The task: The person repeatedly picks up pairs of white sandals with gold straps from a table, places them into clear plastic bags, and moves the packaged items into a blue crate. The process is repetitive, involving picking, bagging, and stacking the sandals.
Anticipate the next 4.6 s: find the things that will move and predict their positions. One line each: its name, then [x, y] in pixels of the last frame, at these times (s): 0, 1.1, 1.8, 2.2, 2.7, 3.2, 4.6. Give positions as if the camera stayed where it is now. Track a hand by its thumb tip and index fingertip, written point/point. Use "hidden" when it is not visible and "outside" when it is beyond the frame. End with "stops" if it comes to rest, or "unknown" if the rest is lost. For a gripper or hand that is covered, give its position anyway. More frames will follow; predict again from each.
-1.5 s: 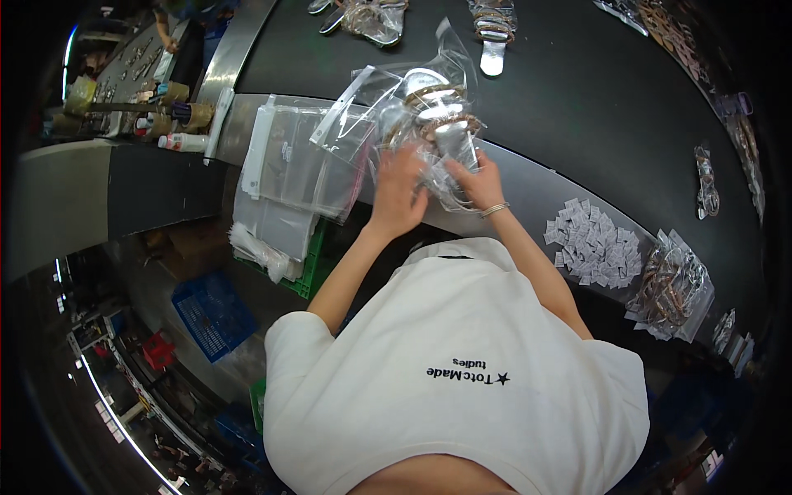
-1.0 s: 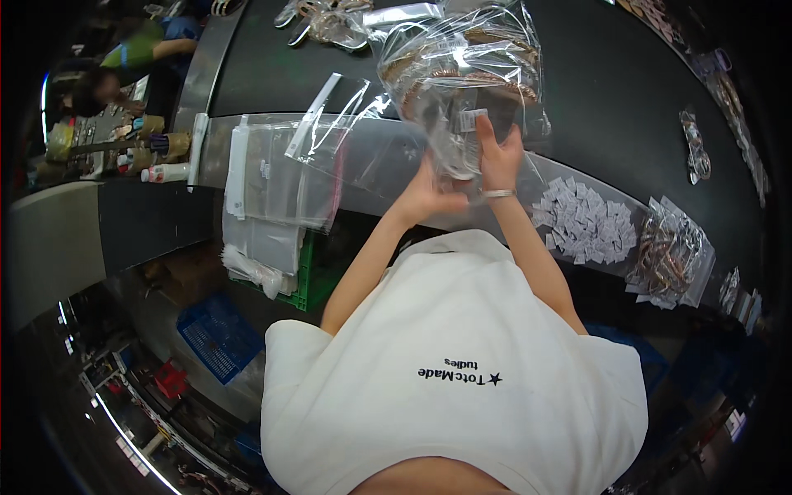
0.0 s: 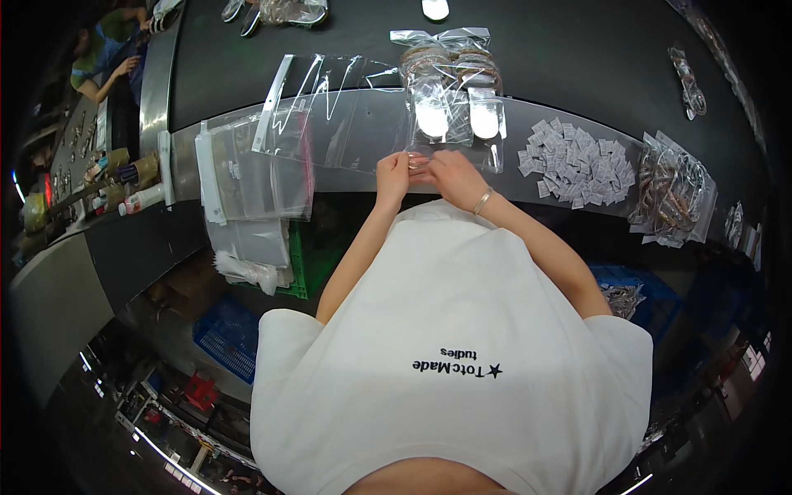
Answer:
pair of sandals in clear bag: [453, 99] [450, 102] [705, 203] [667, 202] [677, 194] stops
pair of gold-strapped sandals: [434, 6] [434, 6] [434, 6] [434, 6] [434, 6] outside [523, 60]
left hand: [406, 154]/[421, 159] [402, 122]/[403, 124] [466, 139]/[468, 118] [368, 173]/[363, 146] [492, 131]/[492, 102] [497, 26]/outside [465, 67]/[461, 58]
right hand: [427, 175]/[432, 171] [494, 135]/[493, 137] [699, 250]/[705, 241] [678, 237]/[681, 237] [679, 113]/[683, 108] [553, 134]/[557, 123] [493, 143]/[503, 151]

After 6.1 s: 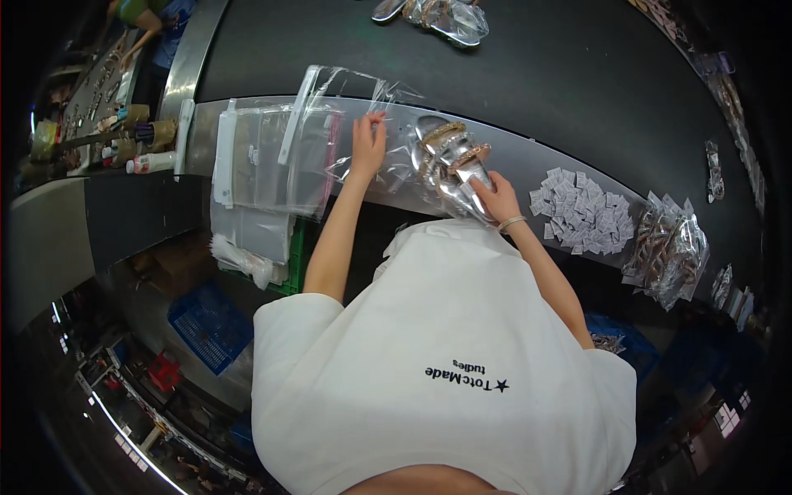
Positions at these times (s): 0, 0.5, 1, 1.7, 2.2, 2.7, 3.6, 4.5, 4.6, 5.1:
pair of gold-strapped sandals: [450, 163] [457, 161] [490, 154] [536, 139] [569, 113] [478, 140] [477, 126] [511, 148] [555, 168] [678, 270]
clear plastic bag with white header: [349, 126] [411, 97] [420, 82] [543, 102] [583, 95] [478, 140] [477, 132] [512, 145] [557, 167] [678, 267]
left hand: [384, 124]/[383, 123] [433, 136]/[433, 131] [482, 136]/[491, 129] [527, 164]/[545, 164] [513, 213]/[518, 187] [458, 176]/[457, 168] [408, 177]/[415, 162] [477, 171]/[468, 167] [516, 182]/[518, 170] [572, 217]/[577, 189]
right hand: [469, 184]/[478, 179] [469, 177]/[472, 175] [505, 176]/[509, 173] [540, 170]/[545, 168] [587, 128]/[574, 138] [479, 178]/[512, 148] [539, 260]/[538, 248] [522, 191]/[554, 167] [558, 183]/[590, 157] [678, 299]/[679, 299]

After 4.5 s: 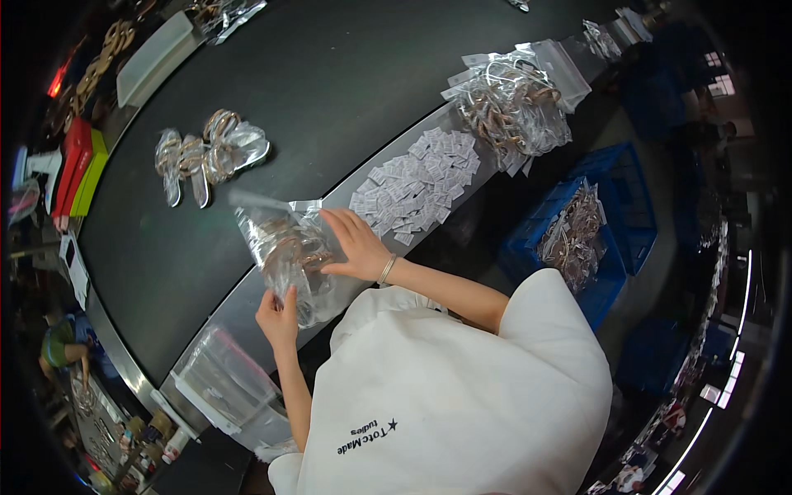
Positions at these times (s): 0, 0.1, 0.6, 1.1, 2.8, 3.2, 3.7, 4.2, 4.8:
pair of gold-strapped sandals: [290, 254] [313, 237] [511, 129] [528, 106] [499, 105] [542, 199] [558, 297] [580, 327] [617, 345]
clear plastic bag with white header: [287, 251] [314, 234] [508, 126] [526, 106] [499, 103] [545, 198] [561, 295] [581, 325] [617, 345]
stack of bagged sandals: [510, 109] [510, 109] [510, 109] [520, 106] [496, 109] [533, 198] [545, 294] [569, 322] [603, 346]
left hand: [294, 291]/[288, 294] [307, 280]/[296, 274] [360, 250]/[344, 224] [503, 116]/[464, 122] [483, 108]/[474, 108] [523, 188]/[501, 161] [558, 277]/[555, 255] [598, 313]/[587, 285] [624, 332]/[619, 305]
right hand: [328, 267]/[323, 226] [327, 243]/[313, 204] [546, 144]/[551, 139] [558, 85]/[556, 91] [532, 96]/[521, 101] [567, 219]/[564, 212] [546, 330]/[545, 332] [575, 351]/[565, 348] [602, 372]/[595, 365]

